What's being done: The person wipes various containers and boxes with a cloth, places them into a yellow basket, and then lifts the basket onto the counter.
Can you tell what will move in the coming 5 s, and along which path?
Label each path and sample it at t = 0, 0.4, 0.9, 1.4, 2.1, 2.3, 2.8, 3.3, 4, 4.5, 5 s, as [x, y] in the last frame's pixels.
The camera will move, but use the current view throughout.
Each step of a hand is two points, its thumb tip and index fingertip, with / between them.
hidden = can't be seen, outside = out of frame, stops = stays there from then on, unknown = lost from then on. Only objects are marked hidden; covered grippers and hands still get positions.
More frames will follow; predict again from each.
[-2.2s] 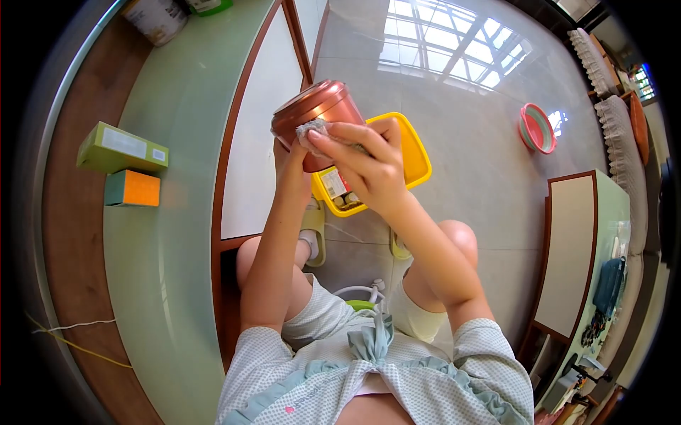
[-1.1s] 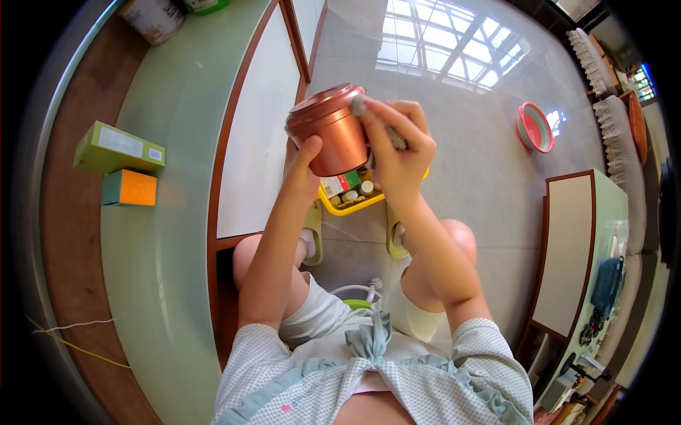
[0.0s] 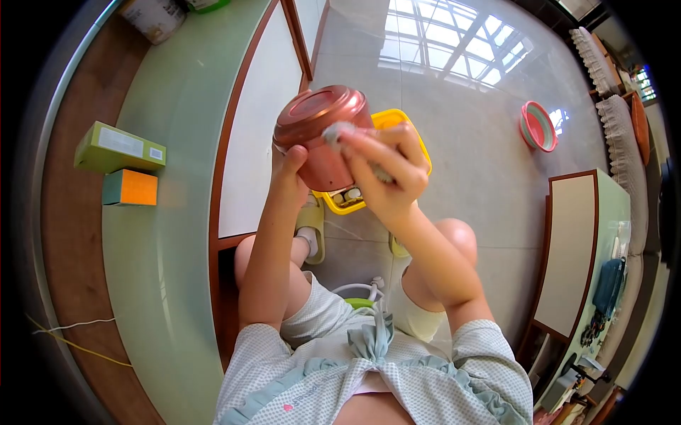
round copper-red tin: [323, 136] [314, 131] [335, 147] [336, 132] [334, 139] [331, 127] [323, 136] [308, 128] [322, 136] [321, 132] [310, 130]
grey cleaning cloth: [349, 143] [340, 138] [383, 148] [397, 127] [387, 150] [374, 132] [335, 126] [332, 139] [337, 134] [332, 139] [339, 124]
left hand: [292, 148]/[307, 101] [296, 146]/[295, 91] [282, 150]/[315, 90] [323, 153]/[299, 90] [267, 135]/[321, 100] [276, 121]/[331, 106] [278, 126]/[335, 110] [261, 123]/[312, 107] [279, 124]/[330, 115] [279, 120]/[330, 114] [264, 120]/[315, 107]
right hand: [349, 145]/[345, 130] [343, 142]/[335, 132] [376, 110]/[364, 104] [384, 114]/[387, 97] [381, 111]/[366, 110] [382, 106]/[373, 94] [335, 131]/[326, 114] [333, 139]/[324, 134] [331, 135]/[320, 131] [326, 135]/[315, 132] [346, 127]/[338, 122]

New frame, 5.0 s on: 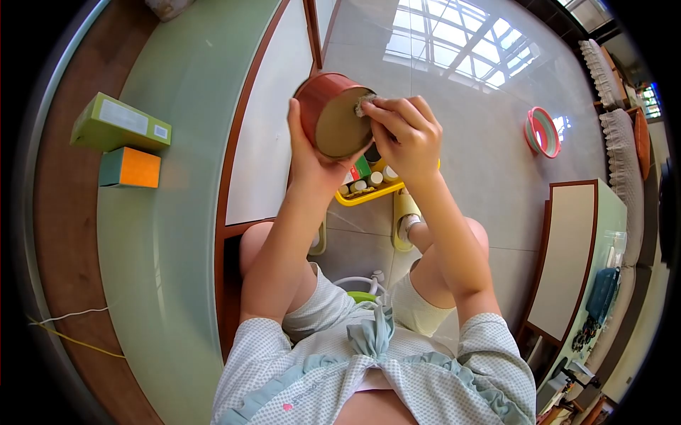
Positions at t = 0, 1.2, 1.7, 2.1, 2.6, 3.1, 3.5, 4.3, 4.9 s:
round copper-red tin: [335, 116] [334, 113] [348, 119] [339, 114] [339, 117] [325, 109] [334, 107] [358, 117] [360, 117]
grey cleaning cloth: [368, 112] [328, 138] [361, 124] [330, 141] [386, 109] [363, 143] [354, 167] [366, 124] [352, 138]
left hand: [288, 101]/[341, 93] [283, 110]/[333, 99] [304, 106]/[354, 103] [289, 111]/[328, 126] [289, 105]/[342, 93] [275, 106]/[319, 92] [293, 105]/[340, 101] [316, 104]/[365, 105] [314, 104]/[361, 105]
right hand: [374, 116]/[369, 109] [340, 144]/[327, 143] [362, 112]/[364, 103] [332, 147]/[322, 141] [385, 103]/[384, 95] [363, 146]/[364, 142] [345, 147]/[342, 141] [364, 130]/[368, 128] [358, 152]/[363, 150]

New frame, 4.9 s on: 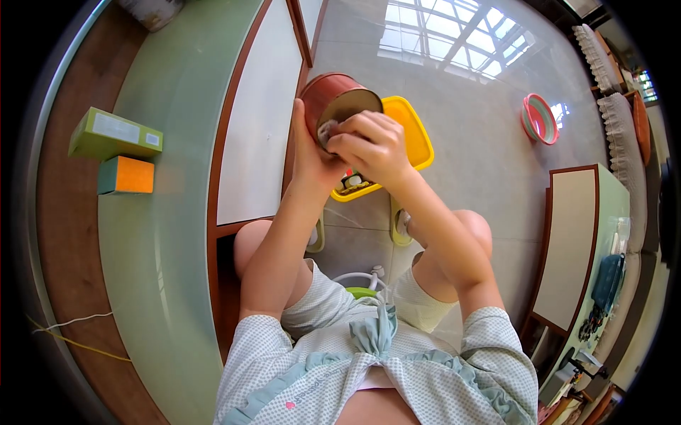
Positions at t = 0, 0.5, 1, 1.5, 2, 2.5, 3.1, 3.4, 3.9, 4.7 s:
round copper-red tin: [339, 112] [333, 108] [349, 105] [394, 124] [403, 132] [402, 138] [398, 142] [397, 143] stops
grey cleaning cloth: [330, 132] [338, 134] [423, 133] [437, 162] [438, 161] [429, 163] [416, 166] [411, 169] [403, 170] [409, 151]
left hand: [293, 102]/[341, 99] [285, 100]/[334, 93] [335, 91]/[342, 84] [408, 151]/[384, 98] [408, 156]/[384, 119] [402, 153]/[388, 127] [398, 155]/[382, 133] [395, 157]/[381, 137] [393, 162]/[381, 140] [396, 145]/[397, 142]
right hand: [337, 145]/[341, 143] [341, 144]/[345, 145] [425, 104]/[418, 90] [417, 116]/[409, 126] [416, 128]/[414, 130] [411, 138]/[416, 132] [404, 142]/[414, 137] [402, 147]/[413, 150] [399, 153]/[406, 153] [398, 129]/[400, 138]

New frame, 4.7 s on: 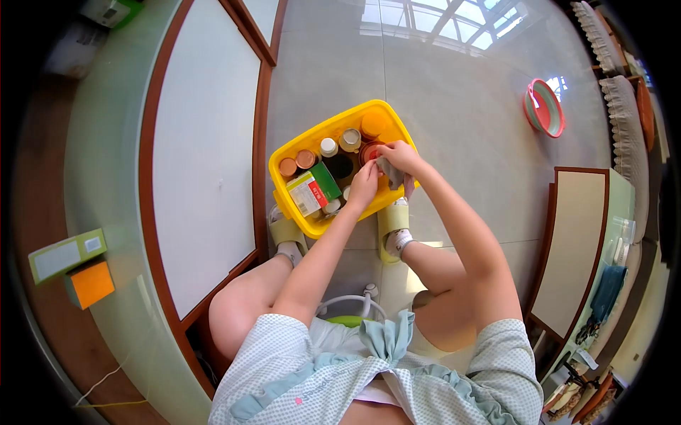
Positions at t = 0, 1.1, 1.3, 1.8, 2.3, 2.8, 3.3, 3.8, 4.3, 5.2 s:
grey cleaning cloth: [393, 172] [316, 320] [312, 314] [277, 345] [176, 334] [133, 317] [116, 310] [159, 344] [368, 336] [253, 281]
teal and orange box: [90, 284] [90, 284] [90, 284] [90, 284] [90, 284] [90, 284] [85, 292] [122, 359] [235, 344] [257, 205]
left hand: [376, 166]/[378, 160] [308, 321]/[298, 304] [295, 319]/[294, 309] [272, 340]/[247, 335] [110, 355]/[87, 351] [99, 294]/[72, 290] [95, 320]/[73, 290] [145, 387]/[101, 371] [257, 385]/[178, 379] [259, 230]/[210, 210]
right hand: [378, 148]/[382, 155] [312, 307]/[312, 288] [306, 328]/[304, 302] [260, 347]/[239, 312] [152, 326]/[152, 316] [111, 309]/[121, 304] [95, 300]/[98, 291] [135, 340]/[136, 322] [337, 336]/[337, 313] [281, 291]/[238, 280]

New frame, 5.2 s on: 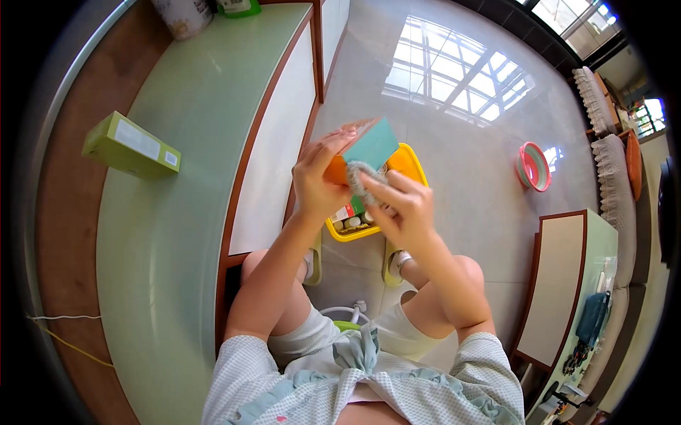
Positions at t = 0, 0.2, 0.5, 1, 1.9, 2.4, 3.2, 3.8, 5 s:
grey cleaning cloth: [364, 182] [394, 155] [400, 152] [362, 194] [409, 154] [363, 187] [359, 177] [372, 169] [353, 175]
teal and orange box: [362, 154] [360, 163] [361, 167] [367, 164] [370, 171] [354, 159] [350, 158] [356, 164] [338, 153]
left hand: [363, 165]/[355, 135] [367, 172]/[361, 143] [365, 177]/[360, 148] [362, 178]/[361, 150] [375, 182]/[367, 160] [360, 175]/[337, 151] [330, 152]/[332, 154] [324, 149]/[345, 148] [312, 141]/[335, 136]
right hand: [373, 198]/[362, 173] [391, 179]/[386, 149] [398, 169]/[397, 143] [371, 210]/[362, 184] [407, 175]/[404, 150] [369, 207]/[359, 183] [366, 190]/[356, 168] [373, 186]/[366, 163] [358, 194]/[346, 174]

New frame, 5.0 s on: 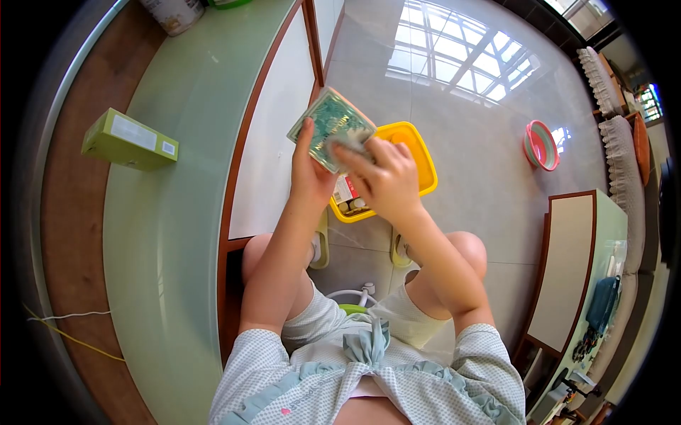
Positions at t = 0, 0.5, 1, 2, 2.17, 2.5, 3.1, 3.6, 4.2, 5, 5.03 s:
grey cleaning cloth: [347, 150] [387, 134] [374, 163] [383, 137] [375, 140] [390, 128] [348, 168] [364, 142] [392, 150] [376, 166] [372, 173]
teal and orange box: [332, 130] [345, 137] [352, 144] [351, 159] [349, 163] [349, 159] [331, 146] [321, 140] [345, 137] [349, 159] [348, 159]
left hand: [304, 119]/[328, 113] [310, 117]/[334, 114] [328, 121]/[349, 124] [337, 132]/[356, 119] [326, 135]/[354, 115] [329, 154]/[350, 105] [286, 135]/[320, 102] [261, 133]/[309, 101] [295, 121]/[331, 113] [333, 131]/[347, 130] [333, 132]/[347, 131]
right hand: [353, 169]/[339, 149] [391, 150]/[385, 126] [381, 180]/[366, 163] [382, 144]/[378, 125] [372, 162]/[369, 136] [391, 150]/[388, 122] [359, 185]/[348, 162] [368, 163]/[361, 137] [399, 142]/[382, 133] [379, 179]/[372, 158] [379, 181]/[372, 160]

